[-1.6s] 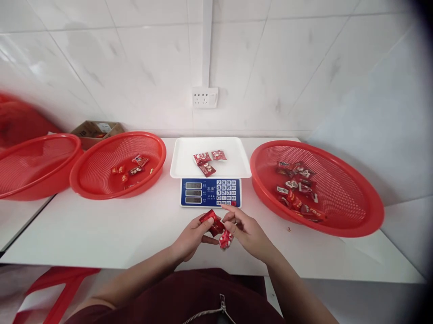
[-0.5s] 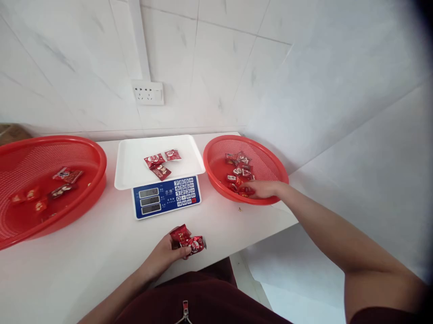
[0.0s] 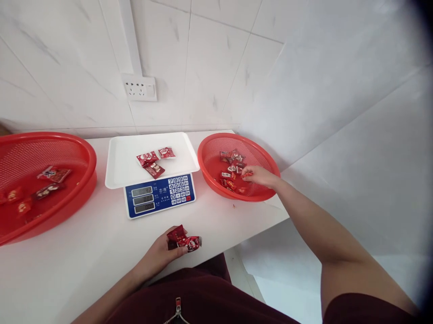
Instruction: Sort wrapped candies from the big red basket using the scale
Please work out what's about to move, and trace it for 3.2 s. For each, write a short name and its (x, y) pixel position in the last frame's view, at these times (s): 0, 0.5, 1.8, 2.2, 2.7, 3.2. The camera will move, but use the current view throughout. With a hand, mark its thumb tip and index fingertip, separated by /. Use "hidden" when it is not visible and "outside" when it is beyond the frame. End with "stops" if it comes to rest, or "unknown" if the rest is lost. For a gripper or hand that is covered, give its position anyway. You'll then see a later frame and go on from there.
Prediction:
shiny red packet with gold lettering: (176, 235) (176, 234) (169, 227) (168, 231) (157, 223) (162, 222)
red packet with round white logo: (192, 243) (193, 242) (182, 238) (183, 243) (178, 225) (183, 227)
maroon KitKat packet: hidden hidden (217, 161) (171, 162) stops
left hand: (188, 248)/(188, 234) (188, 245)/(188, 233) (179, 237)/(179, 233) (180, 241)/(181, 238) (172, 225)/(173, 223) (172, 225)/(175, 221)
right hand: (244, 178)/(241, 178) (232, 194)/(225, 181) (217, 162)/(216, 162) (176, 157)/(177, 152) (185, 225)/(184, 224) (188, 224)/(199, 228)

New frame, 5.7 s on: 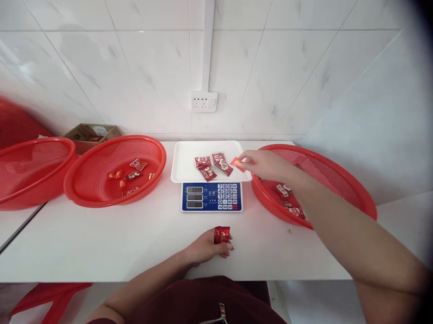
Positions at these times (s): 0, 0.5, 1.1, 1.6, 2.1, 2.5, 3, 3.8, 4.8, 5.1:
small orange candy: (237, 164) (216, 170) stops
small orange candy: hidden hidden (229, 165) (233, 185) (234, 193) (240, 190) (246, 194) (252, 197) hidden hidden
left hand: (234, 245)/(231, 239) (234, 247)/(231, 240) (233, 245)/(230, 238) (236, 246)/(231, 240) (235, 245)/(232, 240) (235, 245)/(231, 239) (234, 245)/(231, 239) (232, 246)/(230, 237) (208, 175)/(210, 171) (205, 171)/(206, 169)
right hand: (239, 164)/(239, 164) (223, 171)/(223, 175) (224, 151)/(222, 150) (238, 188)/(237, 180) (241, 196)/(238, 190) (248, 194)/(246, 189) (251, 194)/(247, 191) (254, 193)/(249, 194) (306, 186)/(320, 171) (259, 215)/(252, 209)

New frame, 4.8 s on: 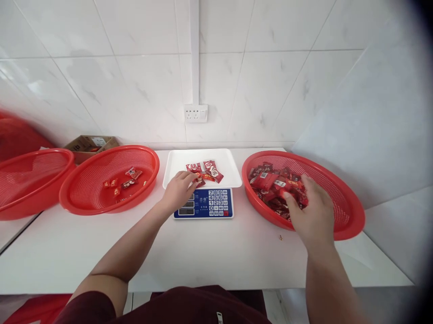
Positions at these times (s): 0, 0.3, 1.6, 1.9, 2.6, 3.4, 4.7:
left hand: (197, 182)/(199, 178) (196, 177)/(197, 176) (214, 168)/(214, 162) (192, 167)/(193, 159) (186, 181)/(203, 171) (203, 179)/(204, 166) (203, 185)/(205, 174)
right hand: (287, 191)/(300, 175) (245, 220)/(238, 214) (224, 227)/(219, 225) stops

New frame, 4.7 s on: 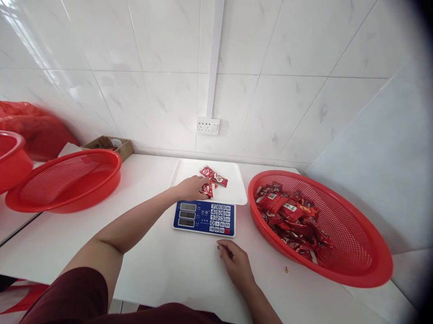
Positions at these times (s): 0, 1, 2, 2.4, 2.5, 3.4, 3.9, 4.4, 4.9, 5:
red and white KitKat packet: (207, 172) (207, 172) (207, 172) (207, 172) (207, 172) (207, 172) (207, 172) (212, 172) (207, 187) (206, 191)
left hand: (207, 197)/(210, 186) (138, 180)/(132, 174) (197, 178)/(203, 177) (170, 177)/(168, 169) (175, 179)/(172, 169) (191, 174)/(194, 173) (174, 176)/(174, 170) (208, 176)/(216, 174) (228, 179)/(226, 183) (227, 176)/(225, 181)

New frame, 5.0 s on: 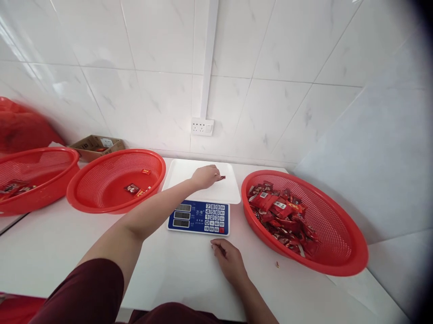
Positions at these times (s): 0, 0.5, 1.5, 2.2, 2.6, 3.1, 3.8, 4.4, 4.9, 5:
red and white KitKat packet: (202, 194) (196, 221) (192, 215) (145, 197) (123, 188) stops
maroon KitKat packet: (221, 177) (216, 212) (207, 216) (157, 194) (134, 184) stops
red and gold candy packet: hidden hidden hidden hidden hidden hidden (271, 196) (201, 183) (188, 179) (188, 179)
large red-orange snack packet: hidden hidden hidden hidden hidden hidden (291, 229) (229, 208) (219, 197) (220, 197)
left hand: (221, 176)/(219, 181) (201, 201)/(205, 209) (193, 215)/(196, 205) (121, 170)/(118, 165) (169, 203)/(172, 187) (218, 252)/(229, 248) (222, 238)/(228, 226) (199, 188)/(201, 185) (200, 206)/(204, 201) (203, 219)/(208, 217)
right hand: (214, 245)/(210, 244) (214, 217)/(211, 216) (198, 222)/(196, 218) (248, 231)/(246, 216) (288, 223)/(289, 202) (292, 223)/(283, 211) (277, 204)/(277, 209) (226, 197)/(223, 194) (222, 196)/(221, 184) (221, 198)/(220, 185)

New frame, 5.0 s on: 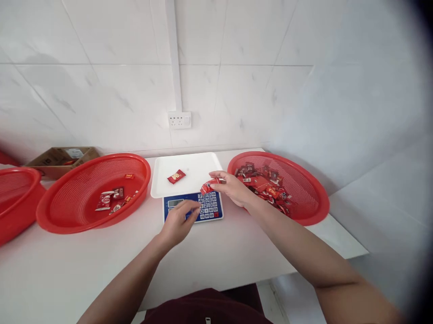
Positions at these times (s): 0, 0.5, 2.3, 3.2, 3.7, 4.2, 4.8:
large red-orange snack packet: (209, 186) (267, 182) (198, 167) stops
left hand: (197, 210)/(202, 207) (214, 242)/(219, 243) stops
right hand: (210, 186)/(207, 175) (269, 185)/(261, 175) unknown

